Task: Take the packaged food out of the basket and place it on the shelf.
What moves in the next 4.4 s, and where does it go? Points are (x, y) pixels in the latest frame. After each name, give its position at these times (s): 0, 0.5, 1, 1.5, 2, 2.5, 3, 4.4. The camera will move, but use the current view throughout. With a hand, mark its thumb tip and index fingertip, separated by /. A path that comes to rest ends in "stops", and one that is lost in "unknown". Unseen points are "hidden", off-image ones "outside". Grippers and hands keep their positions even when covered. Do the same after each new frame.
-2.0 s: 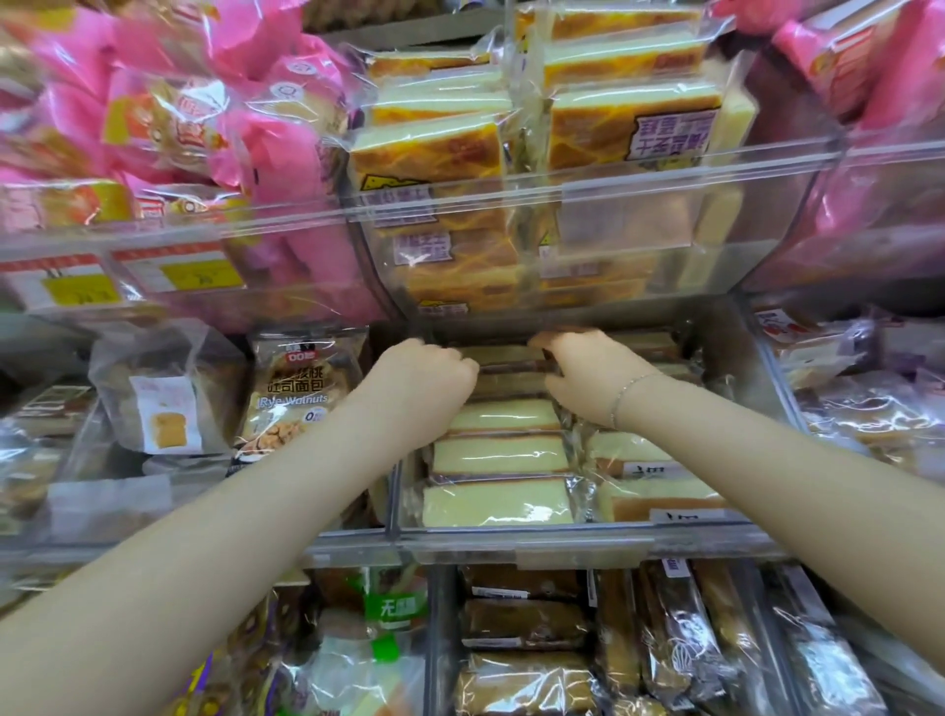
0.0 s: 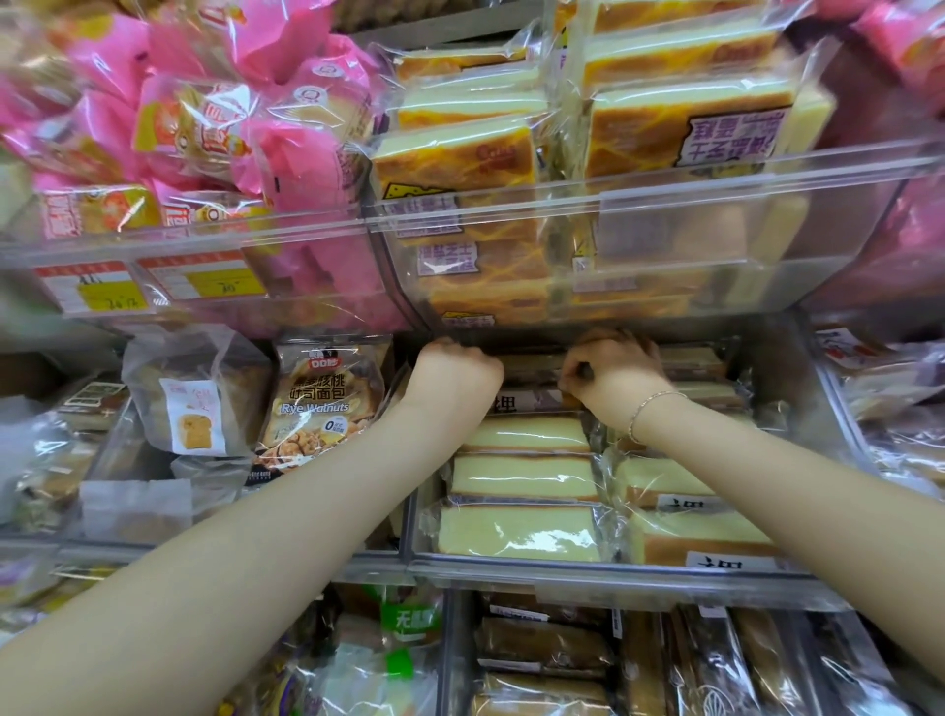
left hand: (482, 359)/(488, 352) (457, 416)/(455, 424) (459, 395)/(459, 408) (491, 484)/(483, 461) (493, 451)/(483, 452) (476, 539)/(471, 510) (477, 486)/(473, 483) (499, 506)/(520, 461)
right hand: (563, 376)/(560, 386) (559, 431)/(551, 415) (559, 405)/(553, 414) (563, 480)/(558, 455) (557, 439)/(562, 450) (571, 540)/(561, 517) (562, 491)/(572, 495) (572, 486)/(545, 453)

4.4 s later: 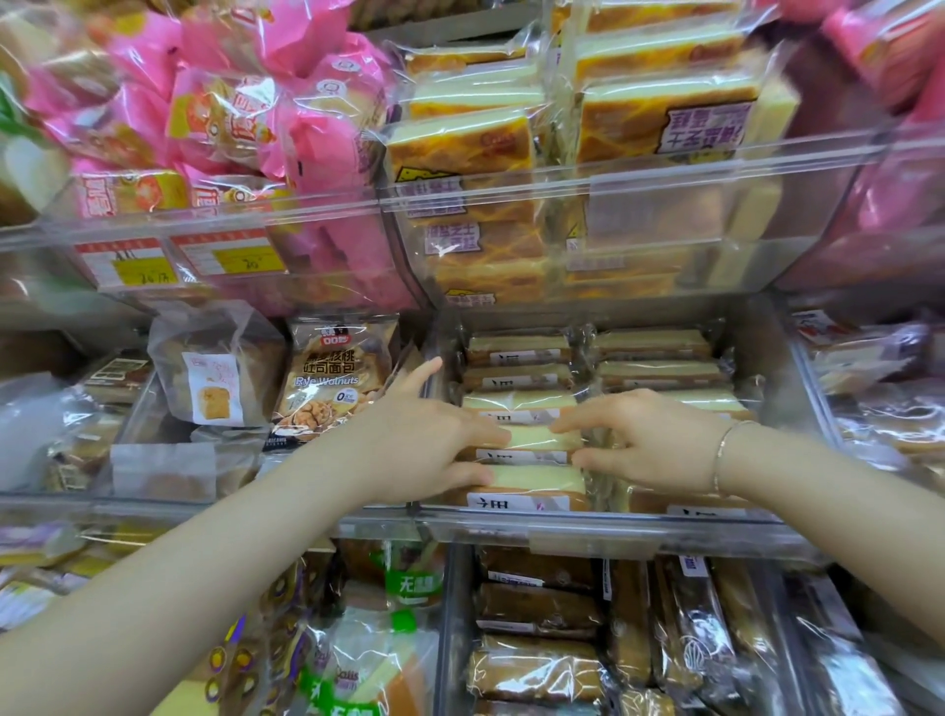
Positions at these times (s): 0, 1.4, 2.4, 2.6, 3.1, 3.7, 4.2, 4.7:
left hand: (498, 465)/(517, 428) (911, 403)/(944, 380) outside outside outside outside outside outside
right hand: (564, 448)/(540, 420) outside/(939, 403) outside outside outside outside outside outside

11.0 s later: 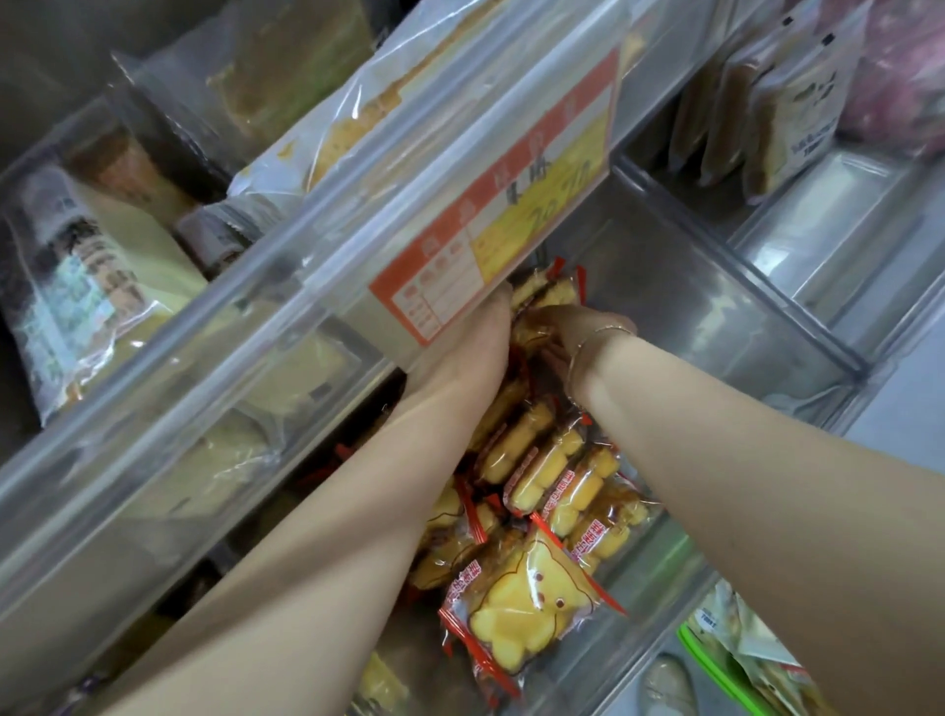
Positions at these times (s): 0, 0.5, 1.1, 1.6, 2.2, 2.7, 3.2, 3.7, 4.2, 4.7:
red-edged bear cake packet: hidden hidden (448, 512) (499, 474) (480, 486) (490, 463) (586, 434) (603, 369) (572, 373) (578, 368)
red-edged bear cake packet: (440, 509) (440, 509) (440, 509) (440, 509) (440, 509) (440, 509) (440, 509) (376, 474) (496, 450) (557, 418)
red-edged bear cake packet: (527, 601) (527, 601) (574, 513) (587, 456) (547, 348) (547, 356) (558, 365) stops

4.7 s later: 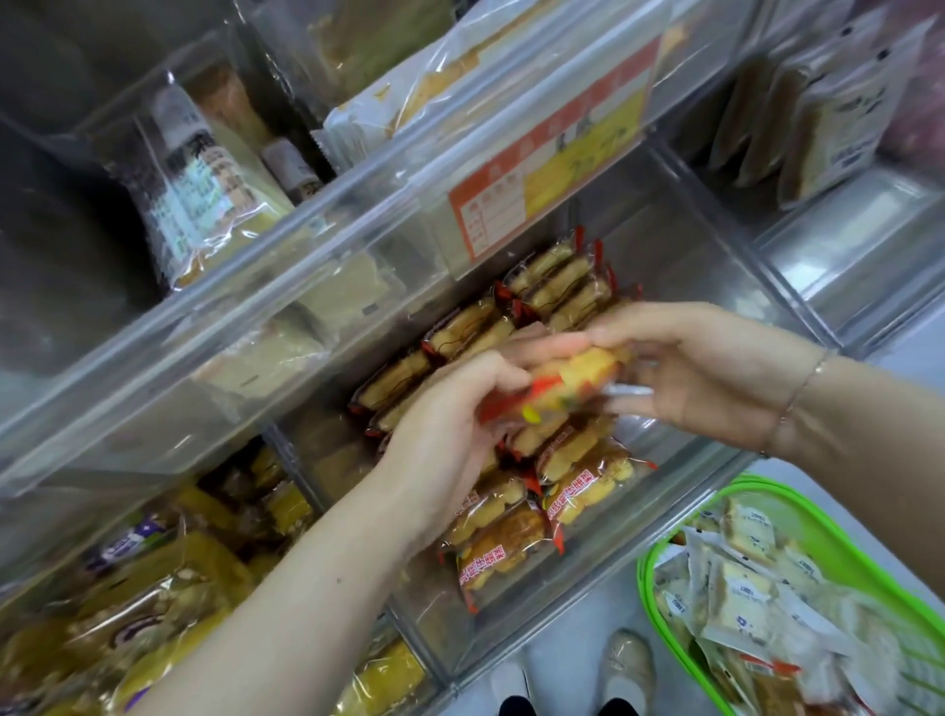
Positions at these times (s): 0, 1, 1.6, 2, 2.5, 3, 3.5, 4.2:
red-edged bear cake packet: (565, 382) (622, 362) (632, 353) (628, 342) (623, 352) stops
red-edged bear cake packet: hidden hidden hidden hidden outside outside (816, 710) outside
red-edged bear cake packet: hidden hidden hidden hidden outside outside (777, 704) outside
left hand: (524, 369)/(578, 339) (584, 342)/(590, 315) (568, 301)/(574, 274) (601, 311)/(614, 268) outside outside (740, 678)/(770, 666) outside
right hand: (586, 346)/(573, 336) (655, 335)/(625, 299) (627, 348)/(653, 354) (636, 353)/(641, 347) outside outside outside/(848, 710) outside

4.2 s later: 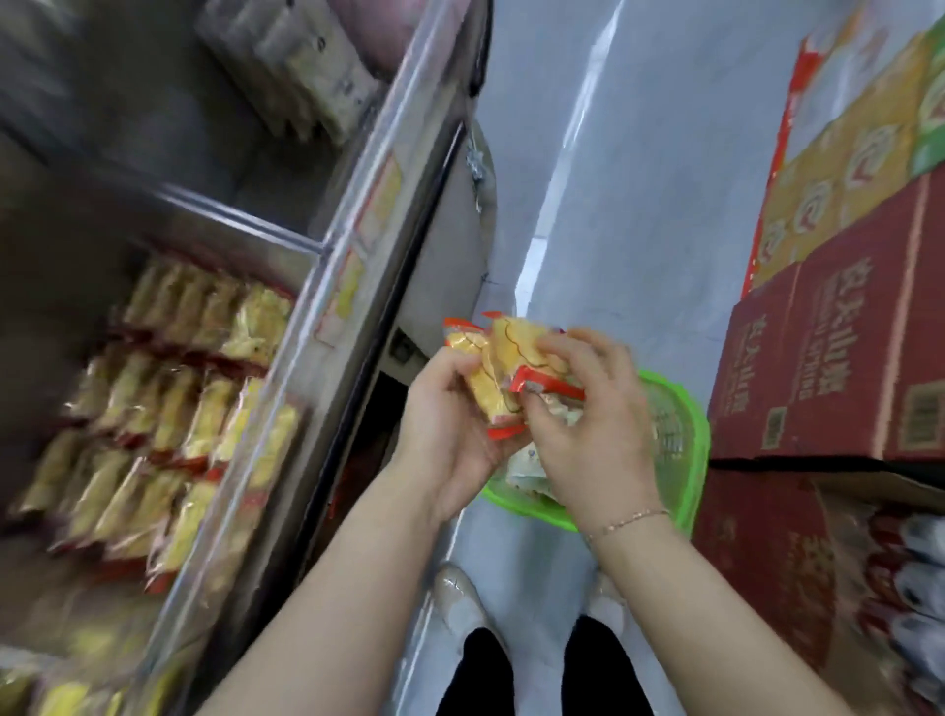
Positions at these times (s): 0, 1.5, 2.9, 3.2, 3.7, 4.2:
red-edged bear cake packet: (532, 359) (260, 341) (258, 349) stops
red-edged bear cake packet: (484, 378) (65, 383) (199, 357) (248, 360) (242, 358) (240, 376)
left hand: (491, 354)/(534, 350) (147, 344)/(148, 358) (262, 419)/(225, 379) (260, 429)/(227, 382) (199, 333)/(167, 295) (205, 302)/(173, 262)
right hand: (533, 394)/(529, 345) (287, 303)/(269, 294) (269, 321)/(241, 329) (292, 312)/(270, 307) (292, 334)/(242, 288) (257, 353)/(221, 326)

